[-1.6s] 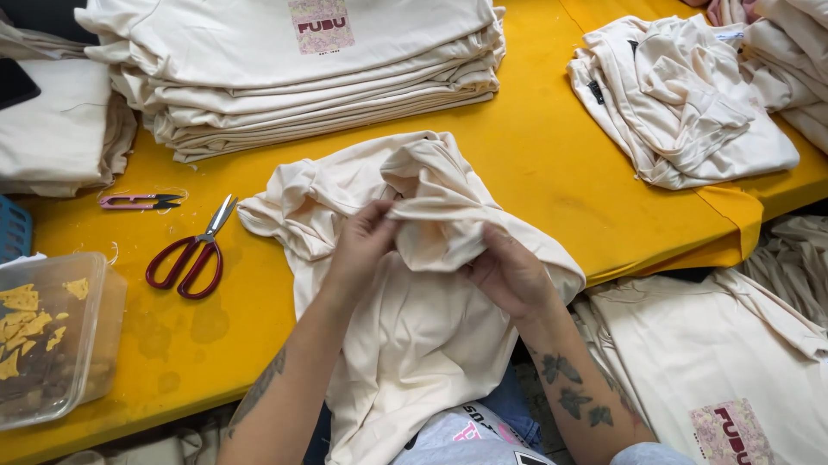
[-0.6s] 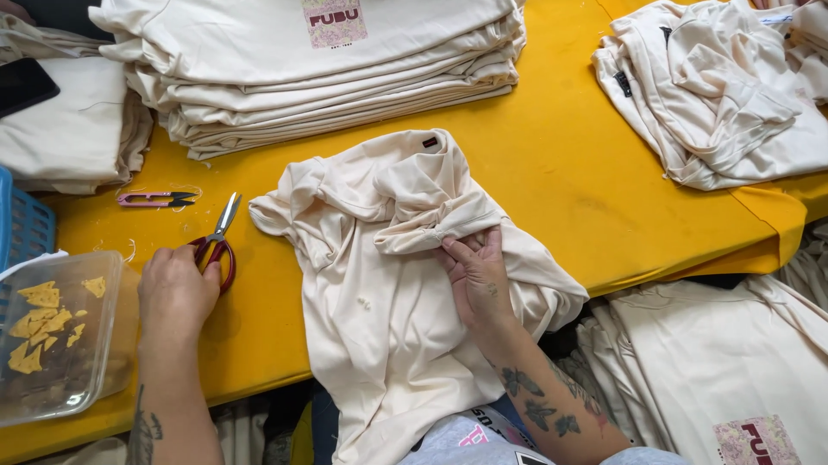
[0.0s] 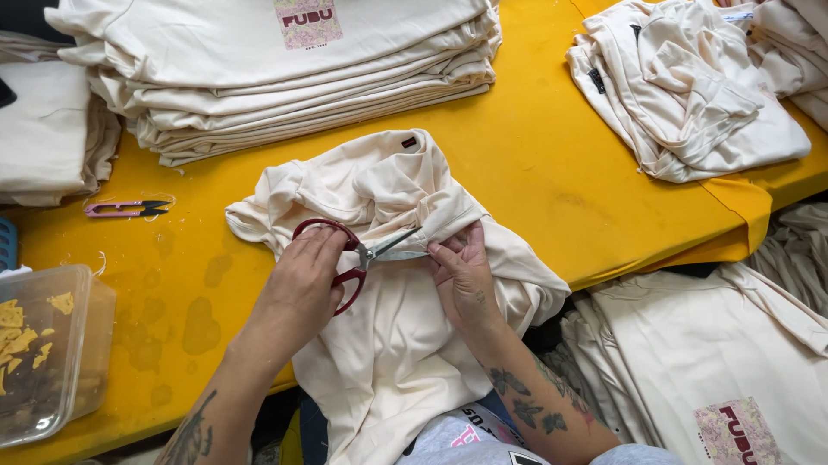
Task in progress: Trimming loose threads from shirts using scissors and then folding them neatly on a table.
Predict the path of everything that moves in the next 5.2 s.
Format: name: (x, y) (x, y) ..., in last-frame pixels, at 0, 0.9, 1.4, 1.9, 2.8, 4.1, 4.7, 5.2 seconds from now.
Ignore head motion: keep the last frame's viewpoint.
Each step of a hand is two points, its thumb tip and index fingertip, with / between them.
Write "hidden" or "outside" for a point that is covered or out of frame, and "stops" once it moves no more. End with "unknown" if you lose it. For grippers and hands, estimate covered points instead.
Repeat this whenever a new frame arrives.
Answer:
cream T-shirt: (399, 287) (400, 288) (398, 286) (398, 288) (392, 288) (395, 291) (403, 287) (418, 278)
red-handled scissors: (354, 258) (353, 256) (353, 259) (353, 263) (157, 259) stops
left hand: (332, 280)/(345, 235) (329, 273)/(343, 238) (330, 265)/(342, 239) (327, 272)/(339, 243) (388, 250)/(402, 224) (350, 254)/(349, 213) (345, 212)/(351, 183) (306, 239)/(276, 209)
right hand: (429, 246)/(461, 205) (431, 243)/(459, 203) (424, 243)/(455, 204) (420, 245)/(454, 207) (440, 325)/(442, 303) (472, 291)/(470, 276) (485, 252)/(480, 236) (544, 202)/(587, 166)

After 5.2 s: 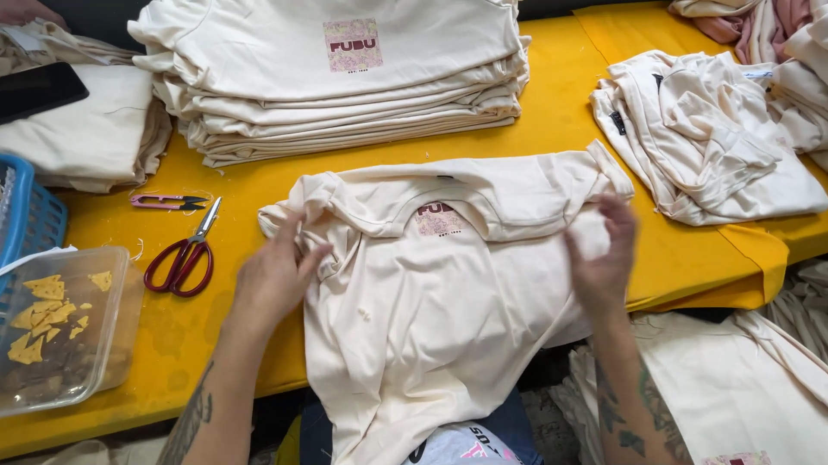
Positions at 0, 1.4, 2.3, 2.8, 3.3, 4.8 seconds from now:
cream T-shirt: (433, 291) (433, 296) (429, 296) (407, 299) stops
pink thread snips: (168, 203) (168, 203) (168, 203) (168, 203) (168, 203) (386, 229)
left hand: (331, 243)/(305, 213) (337, 176)/(350, 180) (318, 169)/(326, 179) (377, 230)/(377, 224) (377, 239)/(375, 240) (381, 246)/(389, 215)
right hand: (561, 230)/(605, 199) (539, 189)/(529, 198) (486, 224)/(484, 211) (388, 228)/(384, 222) (386, 234)/(385, 230) (407, 221)/(403, 214)

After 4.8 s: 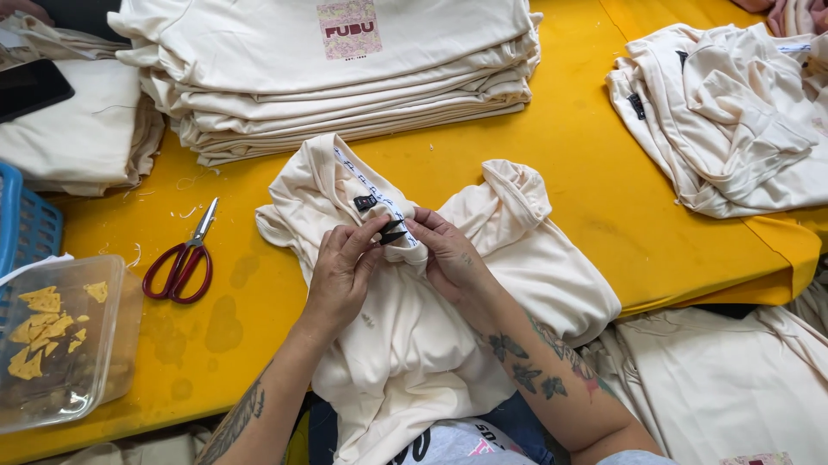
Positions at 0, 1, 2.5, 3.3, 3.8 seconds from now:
pink thread snips: (382, 235) (387, 237) (386, 238) (374, 265) (355, 263)
left hand: (379, 250)/(386, 217) (379, 248)/(387, 219) (377, 249)/(386, 222) (379, 246)/(381, 245) (378, 250)/(374, 241)
right hand: (406, 221)/(402, 213) (406, 221)/(401, 214) (402, 223)/(397, 216) (391, 231)/(391, 226) (390, 231)/(389, 226)

